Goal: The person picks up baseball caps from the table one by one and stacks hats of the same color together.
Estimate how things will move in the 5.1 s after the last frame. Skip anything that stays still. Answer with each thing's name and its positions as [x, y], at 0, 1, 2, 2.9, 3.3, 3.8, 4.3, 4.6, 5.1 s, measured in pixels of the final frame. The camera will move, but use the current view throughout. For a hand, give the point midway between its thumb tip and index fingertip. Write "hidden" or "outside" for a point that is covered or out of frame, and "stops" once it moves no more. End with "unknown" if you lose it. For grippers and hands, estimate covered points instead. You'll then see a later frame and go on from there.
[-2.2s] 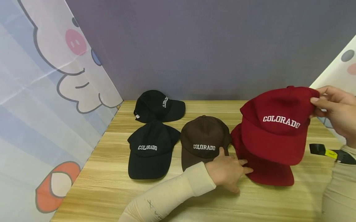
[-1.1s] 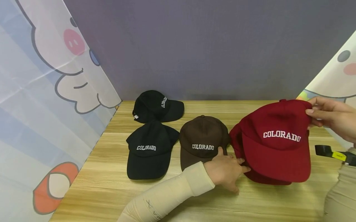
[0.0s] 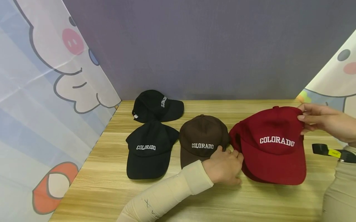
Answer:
red Colorado baseball cap: [274, 143] [271, 143] [269, 143] stops
left hand: [244, 174] [247, 173] [250, 176] [250, 174] [251, 174] [251, 174] [250, 175] [251, 175] [252, 178]
right hand: [301, 118] [299, 121] [294, 122] [287, 119] [288, 122] [284, 123] [287, 122] [287, 121] [281, 123]

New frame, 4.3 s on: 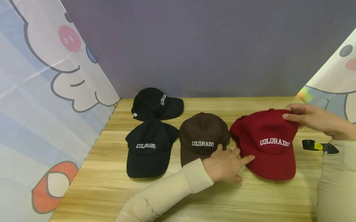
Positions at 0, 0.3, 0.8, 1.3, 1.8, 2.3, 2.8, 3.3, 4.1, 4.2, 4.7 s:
right hand: [289, 119] [288, 118] [282, 121] [278, 124] [276, 125] [283, 126] [279, 127] [276, 128] [269, 122] stops

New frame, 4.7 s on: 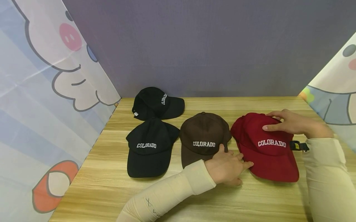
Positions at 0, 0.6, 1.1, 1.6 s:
left hand: [252, 179] [252, 178] [254, 177] [243, 140]
right hand: [268, 123] [271, 124] [273, 120] [257, 121]

